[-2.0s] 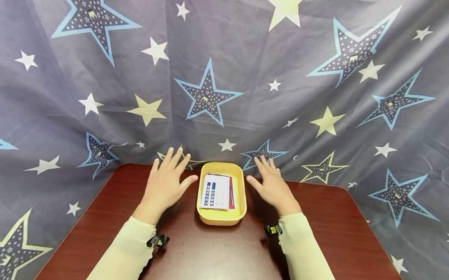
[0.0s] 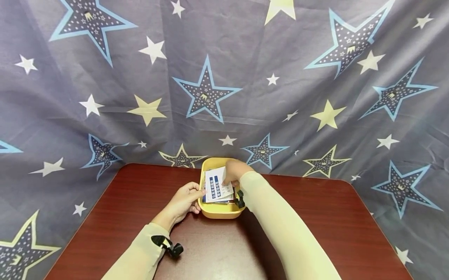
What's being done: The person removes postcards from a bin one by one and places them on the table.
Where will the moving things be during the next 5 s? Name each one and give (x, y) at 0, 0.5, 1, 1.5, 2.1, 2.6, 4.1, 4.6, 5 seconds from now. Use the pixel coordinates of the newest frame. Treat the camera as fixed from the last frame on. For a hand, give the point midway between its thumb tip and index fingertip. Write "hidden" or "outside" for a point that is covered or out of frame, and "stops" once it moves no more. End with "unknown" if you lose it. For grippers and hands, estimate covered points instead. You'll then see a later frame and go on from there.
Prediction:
white postcard with blue text bars: (219, 185) (246, 176) (262, 181) (262, 189) (263, 191) (259, 192) stops
white postcard with border and blue calligraphy: hidden (218, 186) (218, 186) (218, 186) (218, 186) (218, 186) (217, 186) (219, 184) (227, 178)
right hand: (221, 182) (246, 170) (262, 178) (262, 189) (265, 191) (255, 179) (215, 179) (221, 175) (228, 167)

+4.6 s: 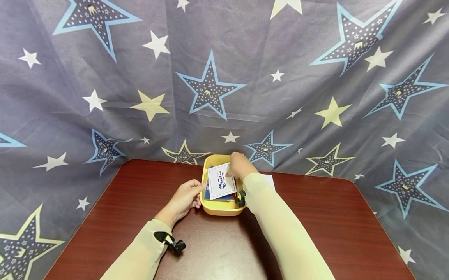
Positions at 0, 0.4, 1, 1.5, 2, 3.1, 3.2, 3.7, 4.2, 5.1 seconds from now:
white postcard with border and blue calligraphy: (222, 181) (230, 175) (254, 173) (268, 179) (268, 189) (264, 189) stops
blue postcard with four lines of text: (212, 195) (212, 195) (212, 195) (212, 195) (212, 195) (212, 195) (212, 195) (212, 195) (219, 185) (244, 171)
right hand: (223, 172) (231, 164) (256, 163) (267, 172) (273, 187) (250, 168) (244, 168) (220, 167) (217, 179) (245, 161)

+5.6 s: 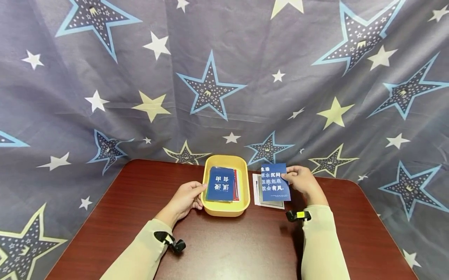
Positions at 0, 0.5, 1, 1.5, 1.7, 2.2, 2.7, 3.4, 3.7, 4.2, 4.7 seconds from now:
blue postcard with four lines of text: (275, 182) (278, 191) (277, 193) (269, 193) stops
blue postcard reading 浪漫自由: (221, 184) (221, 184) (221, 184) (221, 184) (221, 184) (221, 184) (221, 184) (223, 184) (226, 181) (238, 168) (269, 175)
right hand: (275, 174) (278, 183) (277, 183) (267, 172) (257, 170) (229, 164) (218, 169) (221, 174) (226, 165) (239, 155) (270, 165)

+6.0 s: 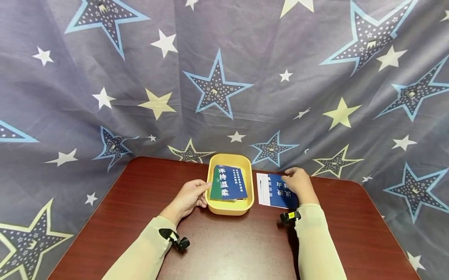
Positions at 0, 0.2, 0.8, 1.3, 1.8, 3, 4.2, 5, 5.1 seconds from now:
blue postcard reading 保持温柔: (232, 183) (232, 183) (232, 183) (230, 185) (226, 182) (274, 177) (285, 192) stops
right hand: (278, 175) (263, 169) (228, 165) (223, 174) (223, 167) (271, 164) (288, 185) (252, 165) (247, 164)

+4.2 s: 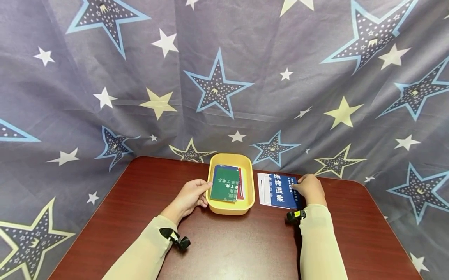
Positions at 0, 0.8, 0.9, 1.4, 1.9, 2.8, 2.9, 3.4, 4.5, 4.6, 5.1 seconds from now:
green postcard: (225, 184) (225, 184) (225, 184) (225, 184) (228, 190) (244, 175) (251, 171) (283, 172) (284, 191) stops
right hand: (290, 185) (253, 165) (248, 164) (226, 166) (224, 179) (242, 159) (251, 159) (282, 165) (289, 183) (287, 181) (254, 167)

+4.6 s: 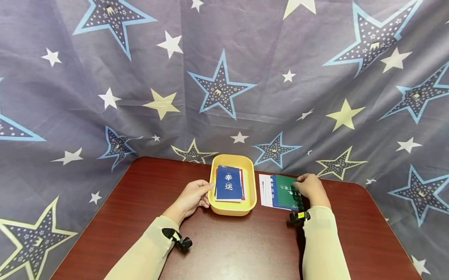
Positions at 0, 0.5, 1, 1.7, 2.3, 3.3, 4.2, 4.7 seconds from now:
blue postcard reading 幸运: (229, 183) (229, 183) (229, 183) (230, 183) (242, 172) (297, 188) (299, 193) (299, 193)
right hand: (289, 182) (256, 167) (229, 165) (225, 175) (241, 157) (298, 180) (279, 171) (239, 165)

